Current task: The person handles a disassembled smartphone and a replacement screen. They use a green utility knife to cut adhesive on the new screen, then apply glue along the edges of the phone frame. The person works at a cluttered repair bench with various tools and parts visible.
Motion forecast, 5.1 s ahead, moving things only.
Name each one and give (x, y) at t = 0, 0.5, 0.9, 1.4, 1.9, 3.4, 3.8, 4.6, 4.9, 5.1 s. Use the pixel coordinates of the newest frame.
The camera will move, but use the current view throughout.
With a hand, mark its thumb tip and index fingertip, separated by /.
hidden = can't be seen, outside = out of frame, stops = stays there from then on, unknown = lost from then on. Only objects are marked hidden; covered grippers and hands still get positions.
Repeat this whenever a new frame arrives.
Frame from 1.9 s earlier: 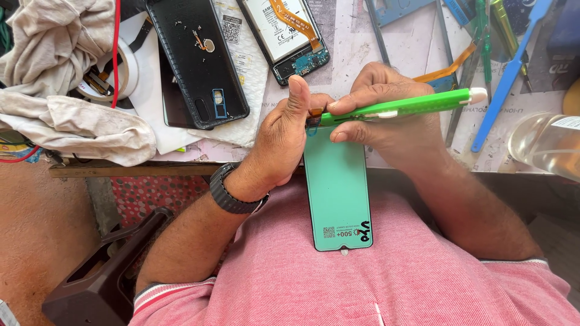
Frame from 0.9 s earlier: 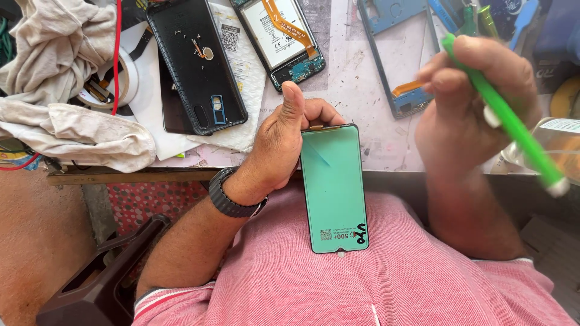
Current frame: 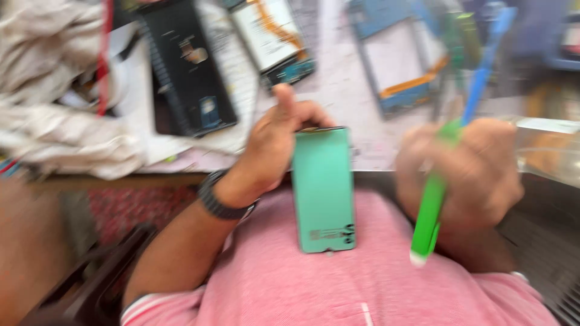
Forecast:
green utility knife: (435, 190) (452, 98) (468, 96) stops
green-backed replacement screen: (324, 189) (332, 187) (332, 189) (341, 201) (345, 208) (349, 218) (354, 180) (343, 188) stops
left hand: (279, 89)/(334, 134) (291, 84)/(342, 130) (290, 90)/(349, 115) (326, 164)/(333, 134) (335, 170)/(344, 150) (334, 179)/(344, 159) (318, 149)/(313, 97) (315, 155)/(324, 156) (317, 155)/(324, 164) (318, 157)/(323, 167)
right hand: (398, 133)/(411, 137) (468, 84)/(465, 56) (346, 168)/(349, 104) (367, 178)/(359, 137) (368, 133)/(354, 140) (376, 154)/(362, 156) (361, 189)/(348, 145) (355, 197)/(344, 174) (353, 200)/(343, 178) (351, 201)/(342, 182)

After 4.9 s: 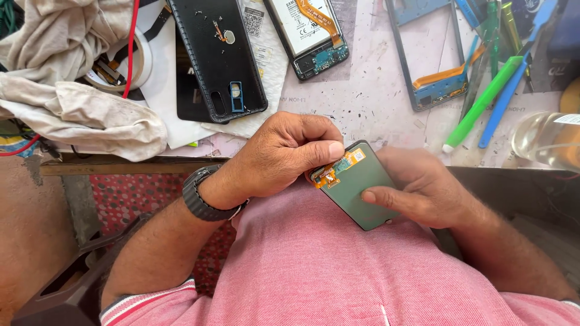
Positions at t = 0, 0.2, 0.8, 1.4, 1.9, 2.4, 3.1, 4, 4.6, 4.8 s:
green-backed replacement screen: (359, 186) (358, 187) (358, 188) (357, 187) (358, 188) (360, 189) (356, 194) (365, 200) stops
left hand: (339, 149)/(344, 159) (340, 151)/(343, 162) (341, 151)/(340, 166) (338, 153)/(338, 164) (338, 154)/(340, 167) (340, 158)/(341, 165) (368, 137)/(359, 156) (377, 138)/(371, 162) (372, 148)/(365, 164) (372, 148)/(364, 166)
right hand: (369, 197)/(357, 176) (367, 198)/(357, 181) (367, 199)/(360, 182) (364, 199)/(356, 180) (366, 199)/(356, 181) (367, 199)/(361, 185) (370, 194)/(360, 157) (381, 149)/(376, 154) (381, 149)/(375, 154) (380, 154)/(375, 158)

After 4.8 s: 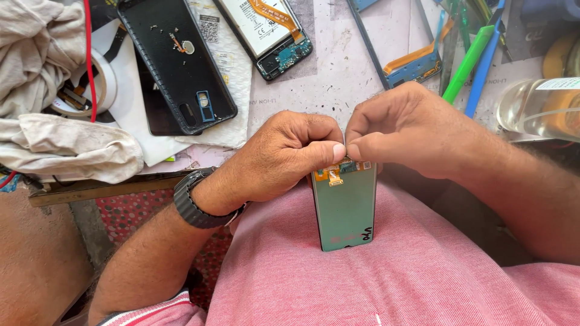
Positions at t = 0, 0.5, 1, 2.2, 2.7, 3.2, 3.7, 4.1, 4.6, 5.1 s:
left hand: (342, 150)/(338, 169) (342, 157)/(334, 173) (342, 159)/(337, 173) (343, 165)/(335, 180) (347, 167)/(341, 182) (342, 168)/(337, 182) (339, 170)/(331, 183) (335, 168)/(330, 177) (333, 153)/(332, 176) (330, 162)/(327, 175)
right hand: (356, 154)/(352, 158) (357, 159)/(354, 163) (357, 160)/(354, 165) (354, 165)/(355, 168) (352, 169)/(355, 170) (354, 166)/(354, 171) (353, 168)/(352, 164) (351, 161)/(349, 156) (352, 168)/(348, 163) (349, 165)/(346, 163)

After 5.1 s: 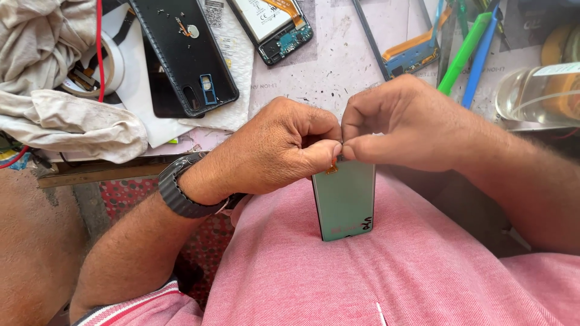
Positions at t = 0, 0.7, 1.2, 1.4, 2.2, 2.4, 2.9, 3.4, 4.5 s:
green-backed replacement screen: (344, 195) (344, 192) (343, 193) (344, 191) (343, 202) (342, 205) (340, 214) (339, 197) (339, 191)
left hand: (336, 150)/(332, 163) (318, 152)/(320, 165) (306, 147)/(320, 163) (309, 154)/(313, 163) (323, 160)/(312, 169) (328, 155)/(323, 164) (328, 170)/(323, 175) (323, 158)/(319, 166) (322, 149)/(320, 154)
right hand: (354, 155)/(351, 153) (353, 155)/(352, 149) (353, 156)/(352, 149) (351, 155)/(350, 149) (353, 161)/(353, 150) (347, 153)/(346, 143) (349, 166)/(343, 148) (346, 161)/(336, 147) (350, 149)/(335, 136)

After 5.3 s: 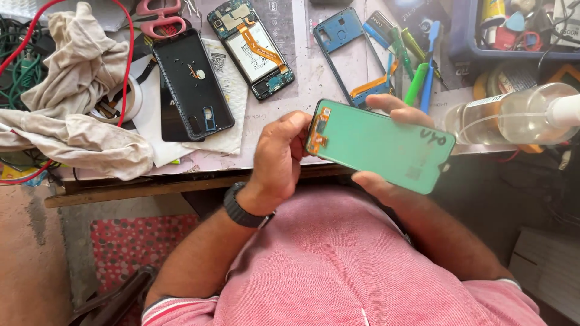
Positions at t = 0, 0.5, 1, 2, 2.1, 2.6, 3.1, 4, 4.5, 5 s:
green-backed replacement screen: (381, 147) (388, 144) (382, 142) (372, 134) (369, 132) (331, 81) (216, 81) (203, 84) (199, 95) (191, 94)
left hand: (300, 121)/(315, 130) (320, 125)/(327, 135) (319, 138)/(323, 150) (312, 140)/(319, 151) (308, 136)/(315, 153) (219, 143)/(228, 125) (163, 122)/(151, 112) (187, 143)/(171, 121) (193, 133)/(194, 114) (190, 120)/(192, 111)
right hand: (352, 179)/(396, 110) (358, 181)/(391, 111) (360, 178)/(382, 114) (367, 173)/(369, 94) (360, 166)/(364, 94) (332, 108)/(323, 81) (219, 90)/(218, 56) (204, 78)/(208, 59) (207, 97)/(212, 73) (315, 68)/(326, 48)

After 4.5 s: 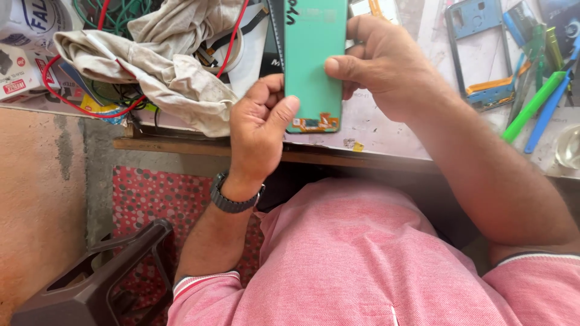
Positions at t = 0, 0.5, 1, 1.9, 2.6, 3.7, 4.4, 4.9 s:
green-backed replacement screen: (314, 60) (292, 56) (301, 47) (304, 40) stops
disassembled phone body with battery and orange flex cable: (373, 8) (373, 8) (373, 8) (373, 8) (373, 8) (382, 15) (421, 68) (397, 89)
left hand: (292, 98)/(297, 78) (279, 83)/(281, 74) (286, 78)/(272, 66) (299, 83)/(294, 58) (431, 171)/(436, 154) (374, 144)/(376, 133) (400, 101)/(389, 71) (384, 97)/(387, 75)
right hand: (327, 63)/(324, 40) (426, 65)/(443, 48) (360, 65)/(399, 25) (399, 41)/(389, 36) (401, 160)/(387, 160) (367, 70)/(412, 19) (411, 106)/(432, 87) (390, 150)/(408, 117)

